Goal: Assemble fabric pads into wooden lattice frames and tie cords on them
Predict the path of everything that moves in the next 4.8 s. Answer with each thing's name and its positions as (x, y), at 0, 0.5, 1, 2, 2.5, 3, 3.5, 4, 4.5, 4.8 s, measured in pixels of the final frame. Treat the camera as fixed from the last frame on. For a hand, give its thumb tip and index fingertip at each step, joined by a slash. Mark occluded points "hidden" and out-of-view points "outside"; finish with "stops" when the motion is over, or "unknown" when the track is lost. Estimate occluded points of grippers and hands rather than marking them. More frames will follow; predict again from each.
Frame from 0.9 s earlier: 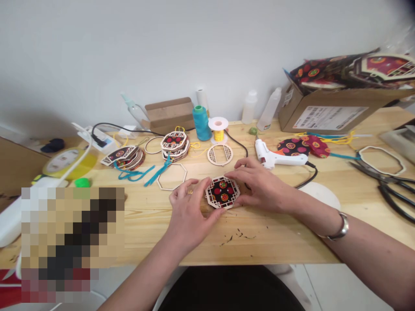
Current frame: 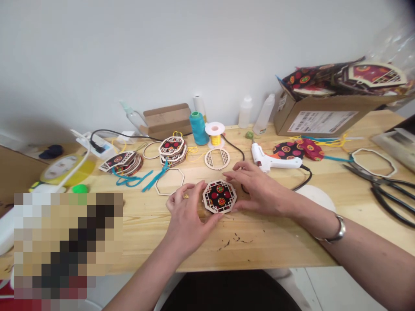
left hand: (218, 210)/(206, 182) (219, 210)/(205, 181) (219, 210)/(208, 182) (218, 210)/(213, 185) (217, 210)/(213, 185) (221, 207)/(216, 174) (222, 208)/(215, 176) (224, 206)/(216, 175) (222, 210)/(215, 176) (191, 208)/(205, 194)
right hand: (232, 207)/(222, 178) (230, 207)/(222, 176) (229, 207)/(222, 183) (228, 207)/(220, 186) (227, 206)/(219, 183) (226, 207)/(218, 182) (228, 206)/(218, 183) (256, 202)/(229, 189) (261, 210)/(228, 192) (262, 210)/(229, 193)

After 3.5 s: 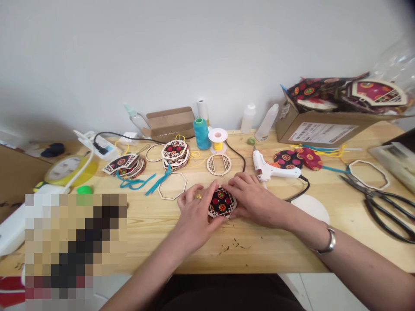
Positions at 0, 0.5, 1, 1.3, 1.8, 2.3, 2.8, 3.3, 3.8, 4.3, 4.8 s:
thin octagonal wooden frame: (172, 186) (172, 186) (172, 186) (172, 186) (172, 186) (172, 186) (172, 186) (170, 185) (180, 188) (224, 212) (221, 202)
left hand: (223, 214)/(217, 183) (225, 213)/(218, 182) (223, 216)/(217, 183) (194, 215)/(207, 202) (197, 222)/(213, 212) (194, 220)/(212, 212) (209, 213)/(202, 190) (181, 200)/(181, 192) (182, 209)/(185, 207) (208, 208)/(209, 213) (207, 198)/(210, 197)
right hand: (229, 213)/(220, 190) (256, 210)/(231, 198) (260, 218)/(230, 199) (261, 218)/(230, 200) (260, 218)/(230, 200) (267, 215)/(236, 194) (272, 173)/(265, 164) (280, 171)/(272, 164) (267, 192)/(258, 173) (235, 200)/(235, 200) (234, 192)/(232, 199)

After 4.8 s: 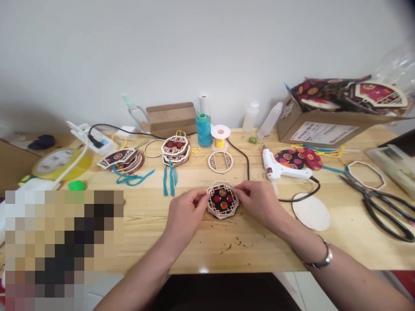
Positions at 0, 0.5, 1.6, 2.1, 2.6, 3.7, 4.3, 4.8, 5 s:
octagonal wooden lattice with black patterned fabric pad: (222, 201) (222, 201) (223, 200) (204, 206) (218, 220) (228, 228) (227, 225) (224, 222) (224, 223)
thin octagonal wooden frame: (222, 200) (238, 177) (241, 163) (228, 180) (221, 186) stops
left hand: (209, 195)/(212, 194) (206, 193)/(204, 186) (228, 208)/(218, 175) (193, 193)/(210, 185) (200, 201)/(223, 198) (215, 216)/(216, 209) (213, 214)/(217, 212) (211, 211)/(211, 210) (210, 211)/(211, 210)
right hand: (236, 189)/(233, 197) (252, 174)/(252, 179) (260, 173)/(257, 173) (246, 193)/(240, 194) (238, 202)/(230, 193) (233, 206)/(229, 212) (246, 199)/(240, 198) (233, 192)/(236, 196) (231, 192)/(236, 195)

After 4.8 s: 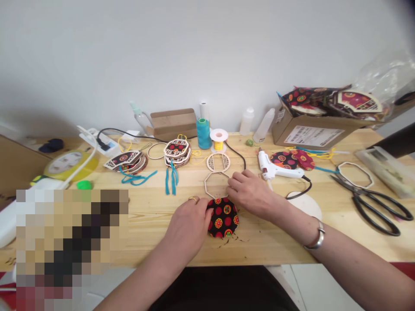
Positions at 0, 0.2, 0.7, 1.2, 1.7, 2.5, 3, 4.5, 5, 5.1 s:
octagonal wooden lattice with black patterned fabric pad: (222, 218) (222, 218) (221, 217) (221, 217) (221, 216) (220, 206) stops
thin octagonal wooden frame: (218, 185) (217, 184) (222, 176) (180, 186) (185, 190) (192, 191) (193, 191) (219, 210) (216, 228) (215, 231)
white round pad: (305, 207) (305, 207) (305, 207) (305, 207) (305, 207) (305, 207) (304, 207) (359, 186) stops
left hand: (210, 208)/(210, 208) (209, 208)/(210, 208) (211, 197)/(205, 185) (174, 192)/(173, 185) (178, 195)/(177, 187) (186, 196)/(185, 188) (187, 196)/(185, 189) (195, 208)/(201, 202) (206, 210)/(210, 205) (209, 210)/(212, 207)
right hand: (230, 191)/(234, 194) (229, 191)/(234, 194) (237, 190)/(236, 193) (226, 237)/(235, 202) (221, 230)/(228, 195) (238, 232)/(238, 203) (301, 222)/(311, 205) (229, 198)/(233, 207) (224, 209)/(221, 216) (224, 211)/(220, 209)

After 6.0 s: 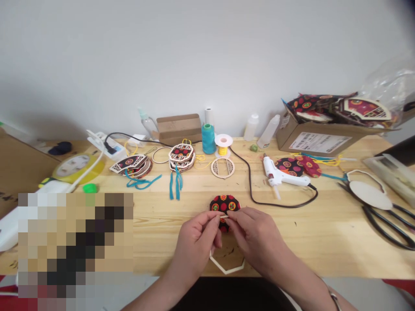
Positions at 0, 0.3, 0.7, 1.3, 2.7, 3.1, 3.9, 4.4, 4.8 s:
thin octagonal wooden frame: (227, 244) (226, 243) (231, 229) (235, 221) (235, 230) (231, 228) (230, 223) (236, 225) (231, 229)
left hand: (223, 216)/(226, 219) (221, 214)/(224, 215) (205, 206)/(217, 207) (221, 212)/(222, 205) (222, 220)/(228, 217) (221, 215)/(225, 213) (223, 227)/(234, 218) (221, 217)/(226, 210) (226, 224)/(234, 221)
right hand: (231, 218)/(227, 225) (235, 219)/(225, 218) (235, 207)/(237, 219) (229, 218)/(234, 234) (240, 206)/(242, 219) (244, 207)/(236, 201) (237, 212)/(228, 211) (241, 206)/(239, 212) (237, 214)/(229, 211)

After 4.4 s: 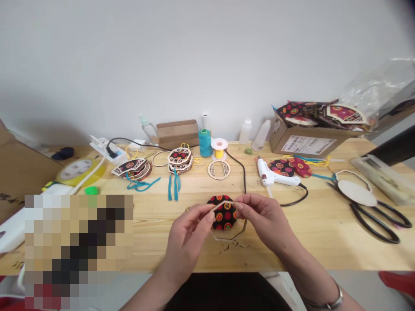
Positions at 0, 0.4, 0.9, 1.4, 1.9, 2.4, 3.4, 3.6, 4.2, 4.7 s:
thin octagonal wooden frame: (229, 221) (224, 225) (224, 226) (228, 235) (220, 219) (227, 236) (214, 221) (218, 217) (211, 229) (236, 233)
left hand: (215, 213)/(220, 207) (219, 221)/(227, 217) (222, 223)/(229, 219) (222, 217)/(226, 223) (206, 203)/(210, 211) (216, 210)/(224, 213) (205, 202)/(211, 204) (206, 204)/(212, 203) unknown
right hand: (233, 203)/(232, 209) (230, 211)/(223, 208) (234, 220)/(225, 218) (247, 206)/(240, 206) (246, 237)/(250, 252) (237, 212)/(230, 215) (250, 213)/(251, 227) (234, 220)/(230, 224) (227, 230)/(230, 241) (249, 220)/(242, 224)

